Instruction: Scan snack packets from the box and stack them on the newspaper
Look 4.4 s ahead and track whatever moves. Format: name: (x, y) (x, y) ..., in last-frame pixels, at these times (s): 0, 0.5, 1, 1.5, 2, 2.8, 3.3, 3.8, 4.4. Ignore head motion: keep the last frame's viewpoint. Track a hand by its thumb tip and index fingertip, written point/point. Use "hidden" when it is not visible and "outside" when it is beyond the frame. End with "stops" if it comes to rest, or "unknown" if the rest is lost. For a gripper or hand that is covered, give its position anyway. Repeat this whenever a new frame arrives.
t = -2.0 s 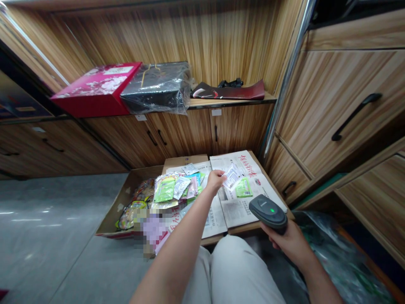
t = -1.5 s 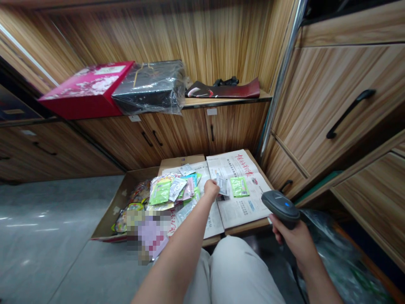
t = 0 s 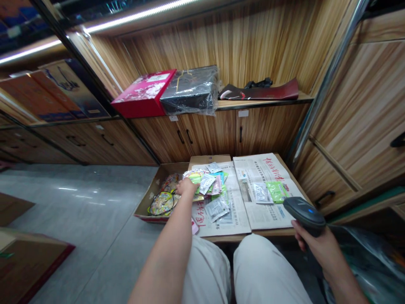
handheld barcode scanner: (305, 215) (304, 215) (308, 210) (300, 201) (300, 201) (322, 207) (323, 207) (324, 209) (312, 210)
green snack packet: (194, 179) (194, 182) (223, 175) (263, 181) (260, 181) (272, 186) (277, 187) stops
left hand: (199, 186)/(190, 182) (197, 187)/(186, 181) (223, 173)/(220, 173) (258, 184)/(253, 182) (256, 184)/(251, 182) (268, 189)/(266, 183) (273, 188)/(276, 186) (265, 181)/(261, 175) (208, 185)/(200, 179)
right hand: (289, 220)/(294, 227) (288, 221)/(294, 229) (292, 216)/(298, 225) (286, 207)/(295, 216) (286, 208)/(294, 220) (306, 209)/(309, 217) (307, 210)/(311, 219) (306, 212)/(310, 219) (294, 215)/(299, 221)

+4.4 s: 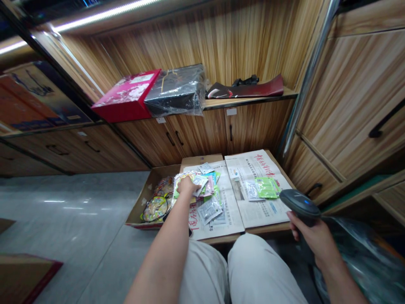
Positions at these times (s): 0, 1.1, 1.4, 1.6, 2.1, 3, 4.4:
handheld barcode scanner: (301, 206) (299, 207) (289, 207) (280, 211) (284, 210) (308, 207) (292, 206)
silver snack packet: (200, 183) (199, 181) (221, 171) (237, 173) (242, 175) (253, 187) (251, 191)
green snack packet: hidden hidden hidden (201, 183) (201, 183) (201, 183) (228, 173)
left hand: (200, 188)/(191, 182) (199, 187)/(194, 180) (219, 175)/(218, 171) (237, 176)/(234, 172) (245, 178)/(239, 173) (249, 189)/(249, 188) (233, 174)/(227, 174)
right hand: (283, 212)/(289, 218) (283, 213)/(289, 219) (275, 216)/(282, 221) (271, 222)/(277, 226) (276, 218)/(282, 222) (293, 211)/(297, 220) (278, 214)/(284, 221)

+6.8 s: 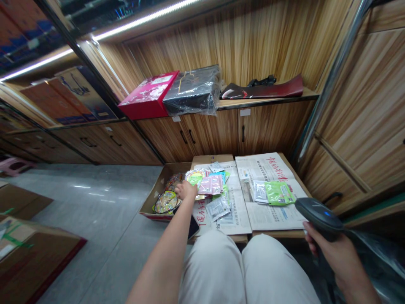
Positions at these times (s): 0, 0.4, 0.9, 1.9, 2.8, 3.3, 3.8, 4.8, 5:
handheld barcode scanner: (320, 218) (318, 218) (318, 217) (297, 216) (312, 213) (318, 213) (316, 213) (304, 214) (305, 215)
green snack packet: (194, 181) (193, 182) (196, 195) (257, 174) (253, 174) (246, 180) (248, 180) (248, 184) (248, 184)
pink snack packet: (205, 185) (205, 185) (205, 185) (205, 185) (205, 185) (205, 185) (205, 185) (205, 182) (208, 176)
left hand: (195, 185)/(187, 183) (196, 188)/(185, 188) (195, 197)/(193, 203) (252, 176)/(247, 175) (251, 180)/(246, 179) (242, 184)/(238, 181) (248, 190)/(245, 187) (210, 185)/(200, 177) (209, 176)/(206, 174)
right hand: (300, 222)/(305, 230) (299, 221)/(306, 229) (297, 224)/(305, 229) (285, 223)/(291, 231) (297, 216)/(300, 226) (301, 217)/(304, 226) (299, 217)/(304, 230) (287, 219)/(293, 229) (287, 219)/(293, 228)

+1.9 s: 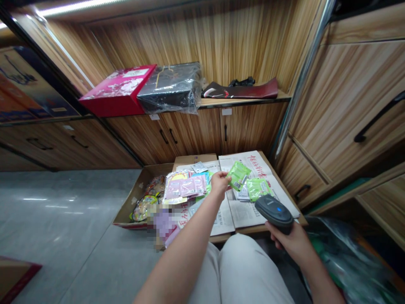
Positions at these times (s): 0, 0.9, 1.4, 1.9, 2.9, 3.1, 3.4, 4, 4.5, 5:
handheld barcode scanner: (275, 213) (287, 208) (292, 208) (291, 208) (281, 211) (282, 211) (279, 210) (278, 209) (278, 200) (277, 201)
green snack packet: (239, 175) (235, 175) (229, 181) (231, 181) (231, 185) (231, 185) (231, 185) (231, 185) (231, 185) hidden
pink snack packet: (187, 187) (187, 187) (187, 187) (187, 187) (187, 186) (190, 179) (222, 172) (237, 174) (223, 175) (231, 182)
left hand: (234, 177)/(230, 176) (234, 181)/(229, 180) (225, 185)/(221, 182) (231, 191)/(228, 188) (193, 189)/(182, 181) (192, 180)/(189, 177) (223, 174)/(219, 173) (237, 176)/(232, 175) (221, 175)/(218, 174) (228, 182)/(228, 183)
right hand: (264, 222)/(270, 228) (275, 213)/(278, 222) (279, 213)/(281, 221) (277, 214)/(281, 225) (266, 217)/(272, 225) (267, 217)/(272, 225) (266, 216)/(271, 225) (266, 217)/(275, 230) (265, 205)/(271, 213) (264, 207)/(269, 214)

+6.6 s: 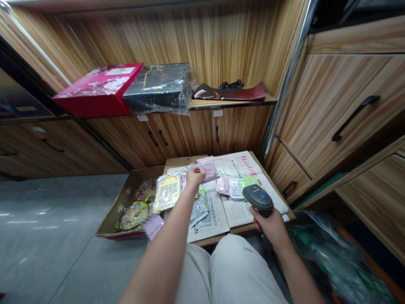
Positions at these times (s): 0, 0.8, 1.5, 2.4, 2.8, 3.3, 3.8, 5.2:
handheld barcode scanner: (258, 199) (260, 202) (271, 200) (265, 205) (265, 204) (265, 202) (257, 201) (273, 202)
pink snack packet: (184, 178) (222, 171) (222, 182) stops
pink snack packet: (191, 187) (191, 187) (191, 187) (191, 187) (192, 186) (200, 178) (222, 175) (236, 184)
right hand: (248, 206)/(254, 212) (251, 208)/(257, 218) (261, 206)/(263, 212) (254, 211)/(259, 218) (254, 210)/(259, 218) (253, 209)/(258, 216) (248, 208)/(254, 217) (261, 207)/(264, 214)

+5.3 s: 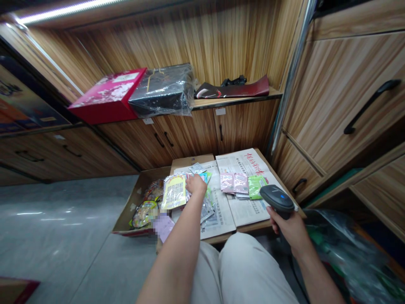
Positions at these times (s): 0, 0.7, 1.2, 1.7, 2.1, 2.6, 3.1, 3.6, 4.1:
handheld barcode scanner: (277, 200) (273, 200) (263, 202) (265, 202) (292, 200) (297, 201) (301, 201) (295, 201) (284, 202)
pink snack packet: (192, 185) (200, 182) (225, 173) (224, 173) (237, 177) (254, 182) stops
left hand: (202, 182)/(199, 178) (201, 184)/(199, 180) (225, 175)/(222, 172) (226, 174)/(222, 172) (237, 175)/(230, 178) (247, 186)/(249, 182) (257, 201)/(262, 189) (228, 189)/(231, 186) (207, 220)/(207, 199)
right hand: (265, 206)/(269, 214) (261, 206)/(267, 214) (252, 210)/(259, 215) (256, 210)/(264, 221) (279, 203)/(283, 211) (281, 206)/(285, 213) (285, 205)/(289, 213) (279, 206)/(284, 214) (269, 208)/(275, 214)

